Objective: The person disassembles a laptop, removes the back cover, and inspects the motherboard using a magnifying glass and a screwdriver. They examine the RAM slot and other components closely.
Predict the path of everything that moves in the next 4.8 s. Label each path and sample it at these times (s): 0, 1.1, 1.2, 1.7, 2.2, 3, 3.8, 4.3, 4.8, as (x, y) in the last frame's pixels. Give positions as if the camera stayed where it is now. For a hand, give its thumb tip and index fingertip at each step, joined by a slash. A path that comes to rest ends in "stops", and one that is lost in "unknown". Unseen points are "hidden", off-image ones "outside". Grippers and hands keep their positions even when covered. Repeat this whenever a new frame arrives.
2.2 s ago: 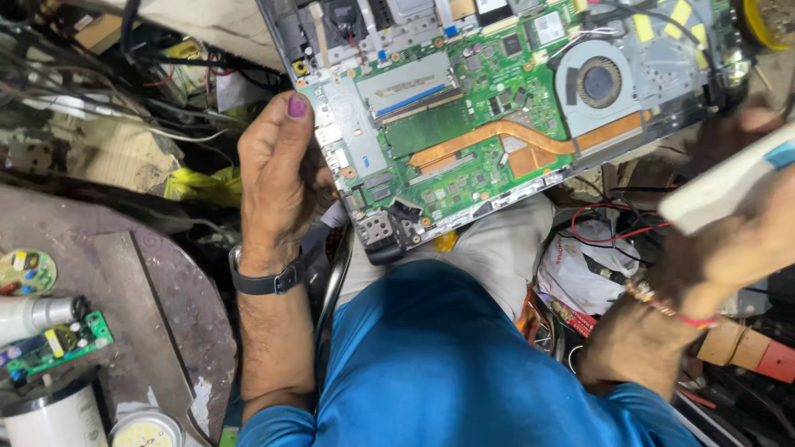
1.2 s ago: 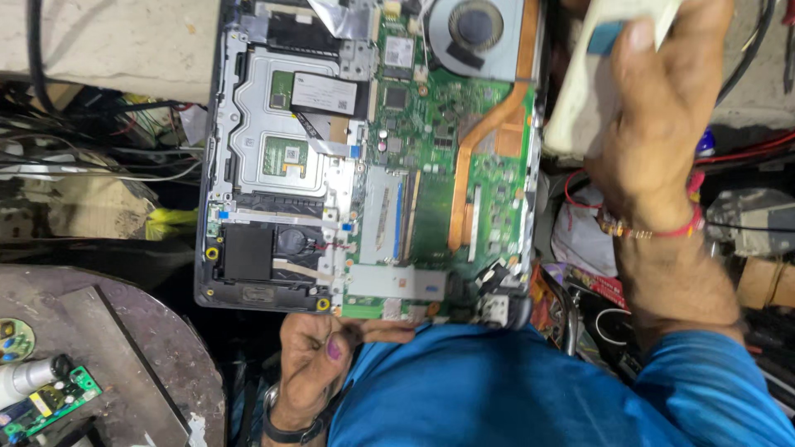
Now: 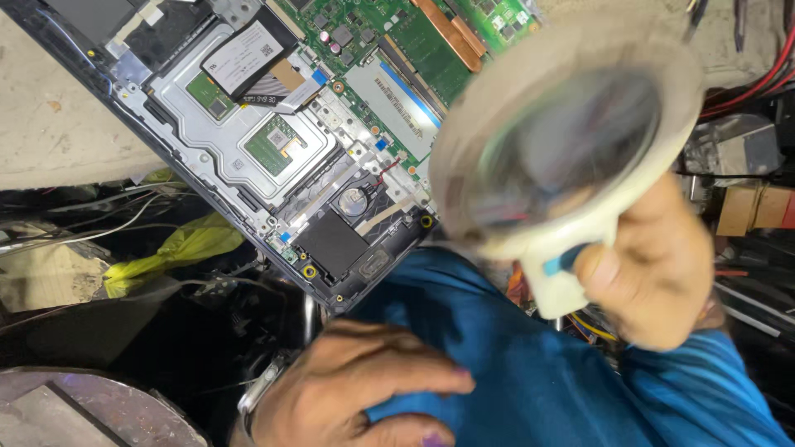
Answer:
opened laptop with exposed motherboard: (288, 25) (288, 25) (288, 25) (288, 25) (288, 25) (288, 25) (315, 14) (324, 54) (268, 25)
white magnifying glass with blue switch: (562, 180) (554, 301) (554, 295) (544, 298) (537, 297) (536, 272) (64, 34) (87, 41) (427, 172)
left hand: (446, 426)/(454, 357) (449, 348)/(446, 315) (443, 345)/(448, 312) (436, 346)/(447, 324) (435, 345)/(444, 323) (424, 311)/(409, 263) (221, 191)/(18, 87) (203, 162)/outside (327, 211)/(325, 132)
right hand: (602, 261)/(584, 198) (490, 344)/(488, 249) (487, 343)/(487, 248) (476, 335)/(485, 246) (472, 335)/(485, 250) (508, 259)/(556, 198) (368, 267)/(415, 146) (430, 276)/(447, 152) (510, 196)/(530, 145)

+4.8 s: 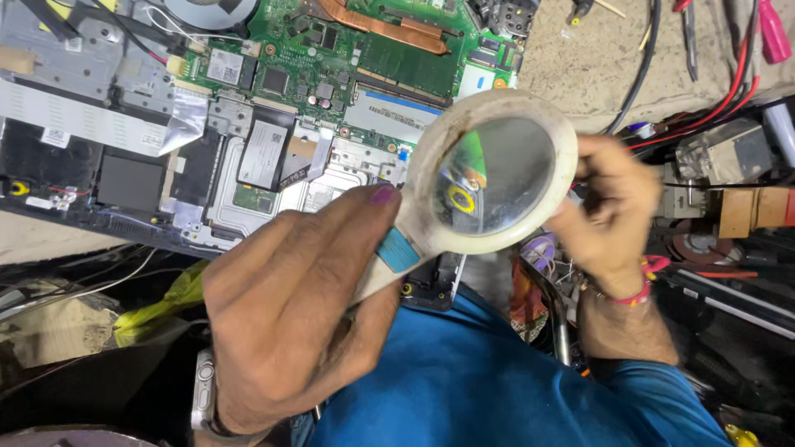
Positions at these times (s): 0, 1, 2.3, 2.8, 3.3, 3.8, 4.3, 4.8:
white magnifying glass with blue switch: (457, 199) (488, 254) (496, 198) (491, 203) (495, 203) (495, 213) stops
left hand: (373, 257)/(369, 189) (375, 269)/(365, 238) (407, 227)/(414, 182) (412, 236)/(409, 186) (412, 232)/(409, 192) (413, 241)/(410, 197) (412, 235)/(409, 193) (418, 243)/(412, 194)
right hand: (539, 205)/(548, 151) (688, 193)/(691, 156) (615, 118)/(651, 125) (602, 126)/(643, 129) (613, 137)/(657, 126) (606, 159)/(657, 141) (599, 161)/(652, 141) (614, 145)/(656, 140)

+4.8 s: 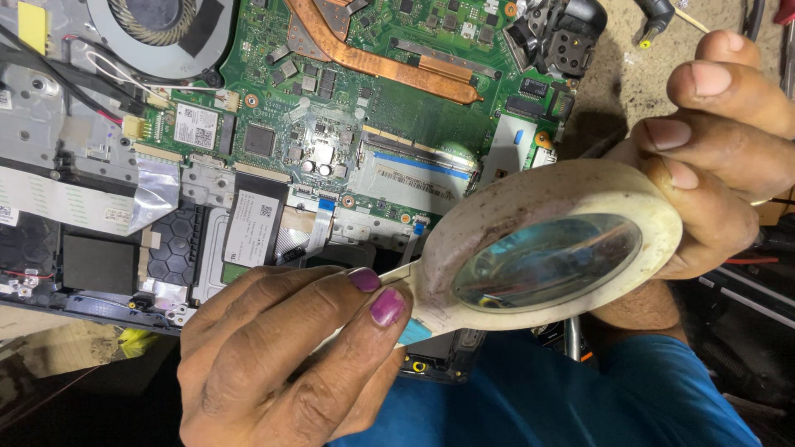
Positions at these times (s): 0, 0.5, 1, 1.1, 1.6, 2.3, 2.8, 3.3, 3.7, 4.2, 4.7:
white magnifying glass with blue switch: (493, 273) (490, 273) (493, 276) (493, 277) (493, 278) (492, 278) (496, 279) (496, 280) (486, 275) outside (760, 22)
left hand: (416, 312)/(407, 299) (414, 313)/(404, 301) (413, 316)/(407, 303) (411, 317)/(406, 307) (407, 314)/(408, 307) (409, 319)/(409, 309) (410, 319)/(408, 312) (408, 317)/(409, 310) (419, 305)/(427, 299) (432, 292)/(372, 244) (517, 216)/(491, 213)
right hand: (610, 172)/(656, 171) (590, 196)/(655, 173) (589, 206)/(657, 178) (592, 208)/(660, 178) (593, 207)/(659, 181) (582, 211)/(656, 176) (595, 201)/(659, 176) (602, 196)/(663, 178) (590, 196)/(707, 163) (704, 89)/outside (698, 93)/outside

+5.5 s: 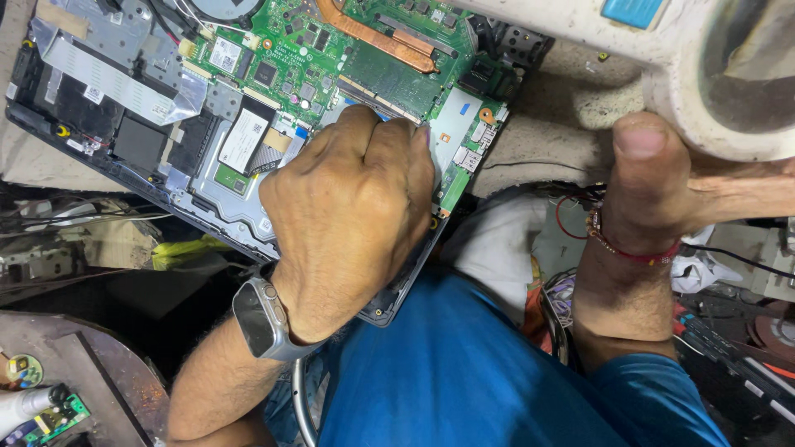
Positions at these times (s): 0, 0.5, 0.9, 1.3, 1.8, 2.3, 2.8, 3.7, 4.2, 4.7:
white magnifying glass with blue switch: (689, 50) (681, 56) (686, 56) (682, 55) (686, 64) (682, 64) (681, 69) (677, 72) (688, 63) outside
left hand: (424, 138)/(399, 144) (415, 138)/(395, 135) (429, 135)/(405, 134) (416, 139)/(396, 136) (425, 137)/(403, 131) (412, 141)/(394, 128) (417, 144)/(399, 133) (418, 145)/(397, 139) (405, 156)/(378, 133) (246, 254)/(112, 250)
right hand: (613, 135)/(733, 52) (620, 129)/(739, 47) (622, 129)/(740, 48) (627, 125)/(753, 44) (629, 140)/(745, 66) (634, 140)/(756, 56) (629, 157)/(736, 50) (625, 169)/(732, 54) (641, 164)/(751, 52) (781, 65)/outside

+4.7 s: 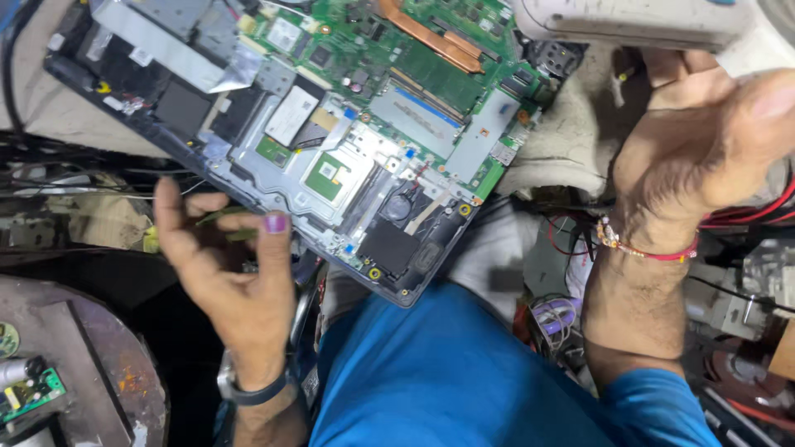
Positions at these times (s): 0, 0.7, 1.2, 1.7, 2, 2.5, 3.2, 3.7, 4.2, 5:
opened laptop with exposed motherboard: (311, 78) (324, 77) (351, 86) stops
white magnifying glass with blue switch: (708, 22) (649, 73) (573, 213) (472, 237) (492, 260) (515, 258) (501, 270) (504, 276) (507, 278) (513, 270)
left hand: (292, 216)/(185, 186) (253, 209)/(243, 168) (232, 178)/(212, 168) (403, 304)/(364, 236) (420, 316)/(368, 263) (424, 301)/(369, 256) (422, 312)/(369, 265) (416, 321)/(374, 276) (384, 306)/(373, 284) (441, 311)/(381, 272)
right hand: (757, 115)/(767, 23) (714, 129)/(647, 59) (622, 273)/(678, 129) (600, 207)/(599, 127) (614, 185)/(622, 112) (589, 190)/(600, 126) (587, 179)/(604, 124) (590, 171)/(608, 122) (588, 173)/(605, 129) (581, 176)/(601, 140)

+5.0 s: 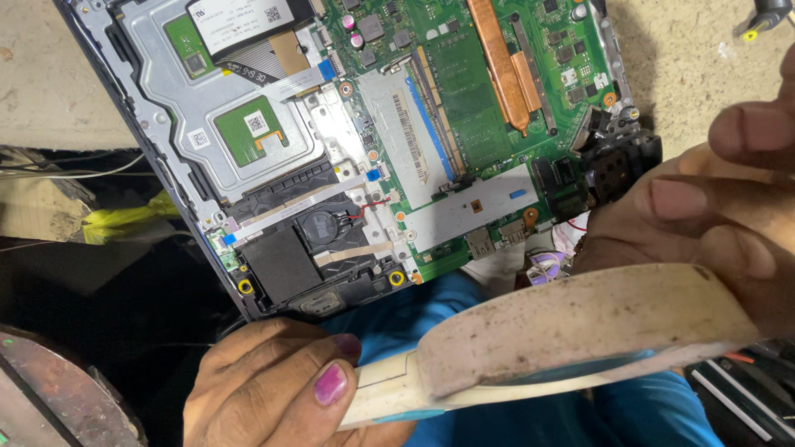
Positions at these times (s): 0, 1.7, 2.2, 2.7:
left hand: (424, 384)/(342, 359) (298, 269)/(275, 240) (353, 215)/(359, 185) (350, 200)/(354, 181)

